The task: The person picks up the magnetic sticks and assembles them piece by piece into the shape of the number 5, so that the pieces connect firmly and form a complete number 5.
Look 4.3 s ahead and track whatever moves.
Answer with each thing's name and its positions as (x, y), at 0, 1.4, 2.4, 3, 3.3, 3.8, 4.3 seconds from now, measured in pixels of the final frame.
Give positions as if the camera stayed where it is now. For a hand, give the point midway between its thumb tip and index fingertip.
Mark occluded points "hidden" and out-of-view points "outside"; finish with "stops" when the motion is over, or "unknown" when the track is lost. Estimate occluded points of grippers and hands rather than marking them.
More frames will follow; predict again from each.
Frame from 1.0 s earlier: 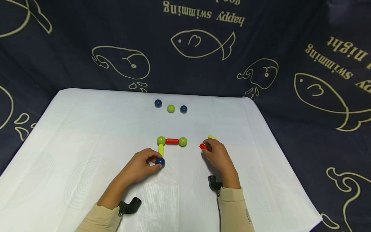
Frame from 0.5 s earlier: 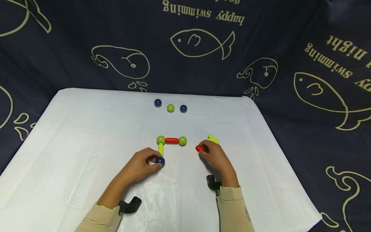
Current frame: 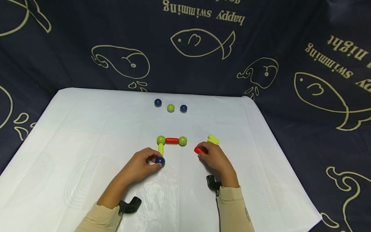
red magnetic stick: (199, 151) (173, 162) stops
right hand: (198, 153) (172, 164) (172, 163) (172, 162) (172, 162) (172, 161) (179, 152)

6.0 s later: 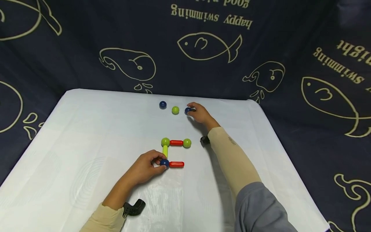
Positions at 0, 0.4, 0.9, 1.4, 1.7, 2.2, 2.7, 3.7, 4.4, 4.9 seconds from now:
blue magnetic ball: (188, 111) (189, 112) (191, 114) (194, 121) (196, 126) (196, 142) (192, 158) (189, 165) stops
right hand: (188, 109) (189, 111) (191, 113) (193, 119) (196, 125) (196, 141) (192, 159) (189, 166) (190, 165) (209, 149)

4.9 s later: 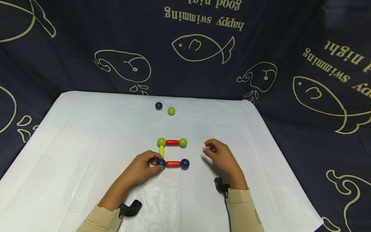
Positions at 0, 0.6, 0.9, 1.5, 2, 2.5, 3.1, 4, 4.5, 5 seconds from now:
yellow-green magnetic stick: (213, 147) (213, 147) (212, 147) (206, 153) (204, 154) (201, 154) (199, 153) (196, 150) stops
left hand: (162, 165) (162, 165) (162, 165) (162, 165) (162, 165) (162, 165) (163, 165) (165, 164) (166, 163) (165, 157)
right hand: (204, 149) (214, 147) (211, 148) (206, 153) (206, 155) (203, 155) (200, 154) (197, 150) stops

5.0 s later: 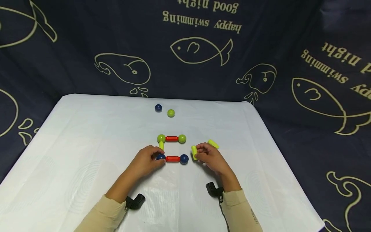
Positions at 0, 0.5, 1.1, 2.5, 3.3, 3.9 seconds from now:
magnetic stick and ball assembly: (161, 145) (161, 139) stops
red magnetic stick: (173, 159) (172, 153) (173, 150) stops
blue magnetic ball: (184, 159) (183, 153) (184, 150) stops
yellow-green magnetic stick: (195, 153) (192, 155) (187, 161) (185, 159) stops
left hand: (164, 159) (164, 152) (165, 148) stops
right hand: (196, 153) (192, 154) (187, 160) (186, 157) (187, 155) (187, 149)

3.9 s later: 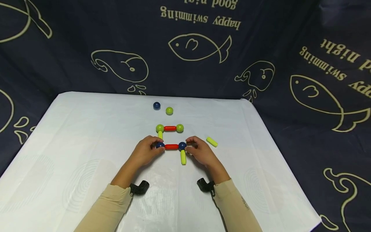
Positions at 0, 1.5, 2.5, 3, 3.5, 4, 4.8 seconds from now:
green magnetic ball: (169, 111) (169, 111) (170, 111) (170, 112) (169, 113) (169, 118) (174, 141)
left hand: (163, 147) (162, 136) (172, 110) (171, 111) (171, 112) (171, 118) (174, 143)

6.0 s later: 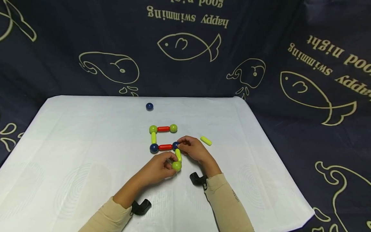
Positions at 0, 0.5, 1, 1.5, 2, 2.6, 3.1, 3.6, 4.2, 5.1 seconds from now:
left hand: (177, 168) (179, 169) (171, 162) (153, 146) stops
right hand: (178, 145) (178, 145) (178, 145) (177, 145) (176, 146) (176, 146) (176, 146) (177, 146) (201, 138) (205, 140)

